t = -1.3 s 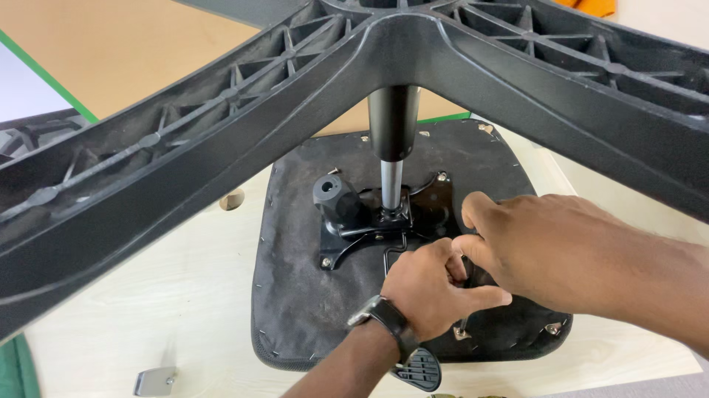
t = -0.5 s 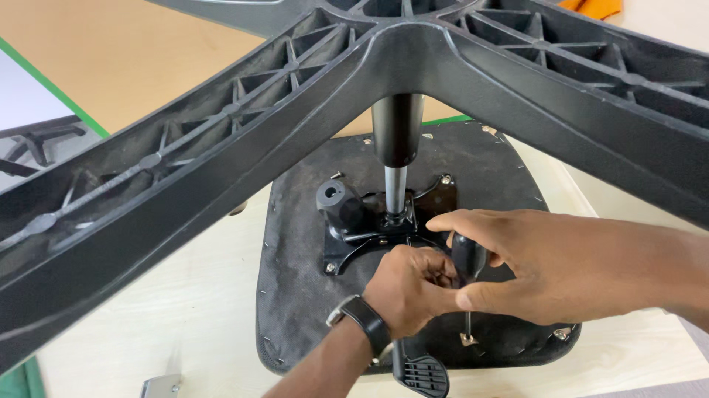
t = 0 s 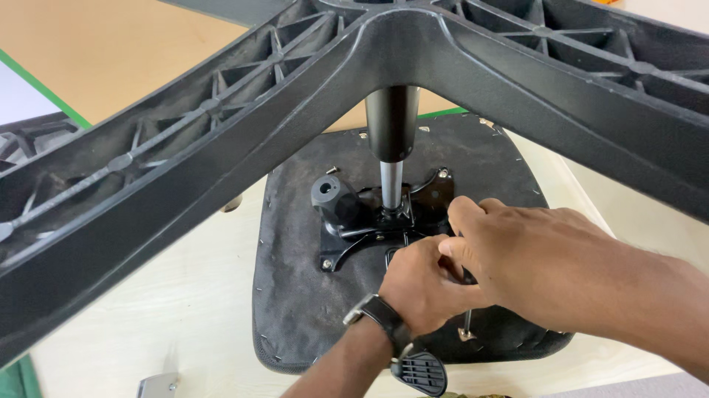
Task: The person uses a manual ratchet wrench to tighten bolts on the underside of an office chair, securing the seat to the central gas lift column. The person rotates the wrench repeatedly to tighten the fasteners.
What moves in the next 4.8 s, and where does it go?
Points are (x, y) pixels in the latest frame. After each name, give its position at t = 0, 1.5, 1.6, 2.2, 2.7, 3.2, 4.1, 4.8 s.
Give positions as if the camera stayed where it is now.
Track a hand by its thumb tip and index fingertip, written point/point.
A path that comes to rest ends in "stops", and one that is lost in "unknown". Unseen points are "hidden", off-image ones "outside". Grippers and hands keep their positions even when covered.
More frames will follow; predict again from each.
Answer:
left hand: (494, 295)/(462, 282) (476, 301)/(474, 287) (467, 301)/(469, 289) (506, 299)/(468, 281) (478, 306)/(463, 285) (464, 308)/(457, 293) (471, 300)/(458, 284) (485, 304)/(446, 291)
right hand: (470, 272)/(490, 257) (465, 260)/(484, 244) (452, 268)/(457, 250) (469, 252)/(509, 226) (456, 258)/(479, 242) (476, 289)/(452, 248) (476, 265)/(485, 247) (457, 272)/(470, 227)

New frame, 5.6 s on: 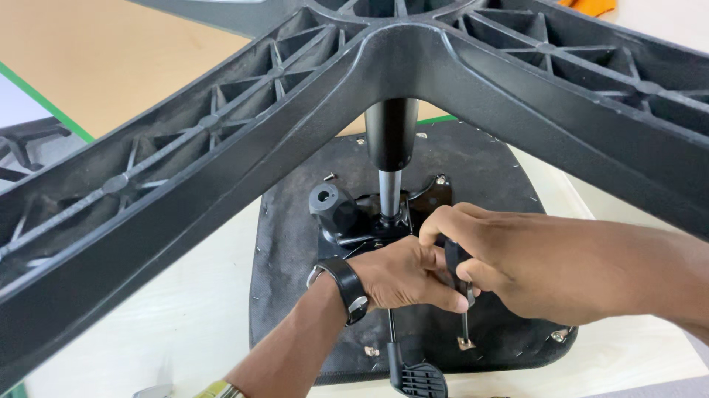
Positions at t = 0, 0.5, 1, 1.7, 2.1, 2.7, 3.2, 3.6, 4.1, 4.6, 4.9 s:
black-handled screwdriver: (460, 283) (478, 281) (468, 284) (474, 288) (489, 286) (468, 282) (462, 275) (458, 281) (458, 281) (461, 285) (464, 282)
left hand: (467, 309)/(474, 296) (505, 301)/(472, 286) (486, 311)/(471, 303) (494, 306)/(458, 288) (515, 314)/(470, 293) (482, 315)/(472, 308) (483, 286)/(440, 286) (483, 305)/(469, 283) (458, 311)/(470, 290) (479, 305)/(457, 290) (492, 306)/(450, 295)
right hand: (477, 281)/(456, 258) (473, 265)/(521, 247) (461, 270)/(469, 250) (463, 282)/(484, 242) (483, 257)/(532, 246) (488, 301)/(473, 252) (445, 285)/(475, 238) (454, 272)/(463, 249) (479, 268)/(459, 216) (428, 263)/(505, 268) (447, 270)/(485, 270)

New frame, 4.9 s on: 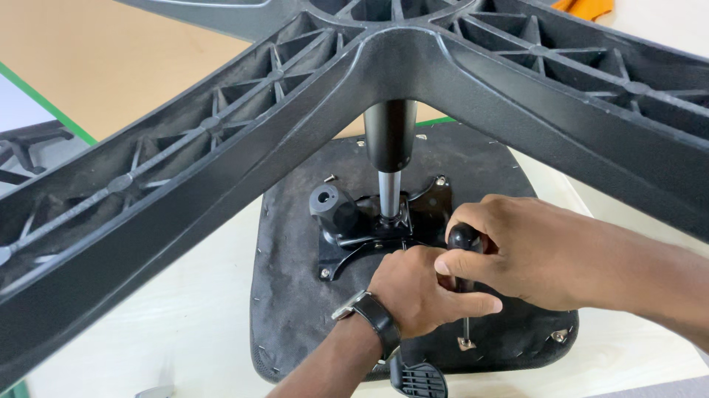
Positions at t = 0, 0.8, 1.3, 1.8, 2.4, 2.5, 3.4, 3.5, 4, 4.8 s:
black-handled screwdriver: (465, 283) (472, 281) (481, 280) (455, 281) (469, 274) (473, 283) (460, 285) (458, 286) (468, 280) (467, 271)
left hand: (493, 308)/(451, 296) (482, 301)/(471, 282) (500, 295)/(462, 283) (457, 307)/(472, 287) (482, 310)/(466, 295) (488, 307)/(469, 289) (466, 317)/(474, 299) (462, 320)/(481, 299) (485, 299)/(456, 288) (473, 307)/(473, 285)
right hand: (448, 271)/(486, 271) (475, 263)/(457, 225) (466, 253)/(509, 246) (475, 283)/(447, 234) (459, 280)/(491, 256) (448, 264)/(507, 245) (466, 289)/(437, 231) (485, 287)/(445, 232) (468, 264)/(467, 231) (463, 247)/(461, 203)

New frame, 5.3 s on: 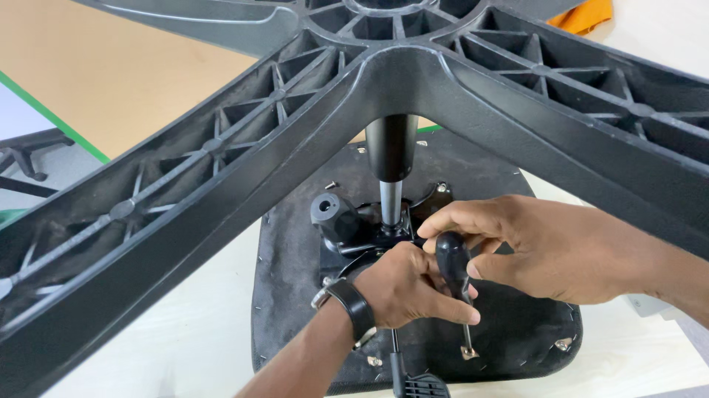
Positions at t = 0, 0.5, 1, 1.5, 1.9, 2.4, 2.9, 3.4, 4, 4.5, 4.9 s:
black-handled screwdriver: (459, 287) (473, 285) (463, 289) (459, 285) (471, 288) (467, 283) (458, 290) (476, 291) (456, 292) (459, 289) (469, 289)
left hand: (468, 320)/(465, 302) (488, 295)/(463, 305) (462, 316)/(473, 295) (476, 314)/(450, 302) (493, 303)/(456, 301) (466, 317)/(465, 299) (465, 320)/(470, 297) (499, 304)/(463, 297) (459, 323)/(467, 306) (479, 319)/(457, 303) (501, 311)/(450, 317)
right hand: (469, 275)/(426, 234) (447, 259)/(473, 226) (467, 282)/(449, 216) (455, 267)/(463, 235) (468, 264)/(488, 251) (446, 269)/(429, 211) (467, 283)/(448, 237) (455, 276)/(480, 239) (458, 294)/(442, 244) (455, 279)/(461, 247) (441, 269)/(448, 254)

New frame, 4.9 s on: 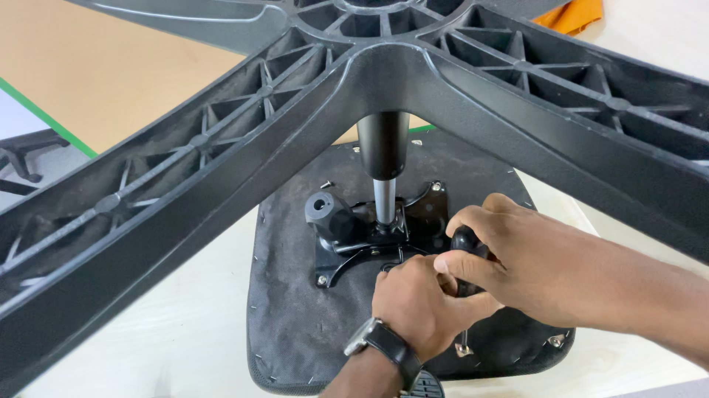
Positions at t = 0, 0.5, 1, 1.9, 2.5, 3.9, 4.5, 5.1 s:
black-handled screwdriver: (465, 286) (444, 291) (460, 285) (447, 281) (464, 281) (451, 276) (454, 286) (450, 288)
left hand: (497, 308)/(447, 314) (447, 321)/(465, 299) (480, 301)/(460, 288) (447, 306)/(464, 285) (480, 308)/(447, 307) (459, 304)/(446, 299) (477, 311)/(442, 307) (457, 319)/(466, 296)
right hand: (437, 266)/(445, 252) (455, 274)/(427, 242) (432, 278)/(454, 247) (439, 260)/(421, 238) (436, 251)/(448, 238) (446, 268)/(428, 236) (429, 271)/(441, 247) (454, 270)/(430, 251)

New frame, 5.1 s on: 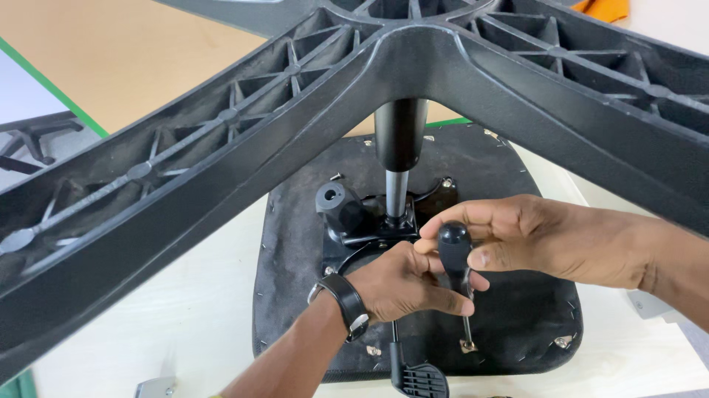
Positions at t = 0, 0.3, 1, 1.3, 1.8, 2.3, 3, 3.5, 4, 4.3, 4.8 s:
black-handled screwdriver: (460, 281) (475, 282) (465, 275) (463, 270) (461, 268) (478, 282) (472, 259) (474, 266) (479, 270) (475, 269) (461, 278)
left hand: (467, 311)/(475, 289) (494, 311)/(467, 301) (490, 296)/(468, 287) (458, 288)/(474, 271) (469, 288)/(468, 279) (497, 304)/(469, 288) (469, 349)/(465, 341) (471, 353)/(463, 350) (474, 356)/(465, 346) (471, 352)/(465, 340) (464, 343)/(463, 337)
right hand: (466, 262)/(440, 243) (450, 264)/(458, 249) (443, 257)/(472, 231) (455, 248)/(450, 221) (466, 238)/(458, 213) (438, 254)/(464, 227) (455, 241)/(490, 241) (456, 246)/(498, 257) (459, 251)/(505, 262) (459, 252)/(499, 263) (455, 273)/(450, 245)

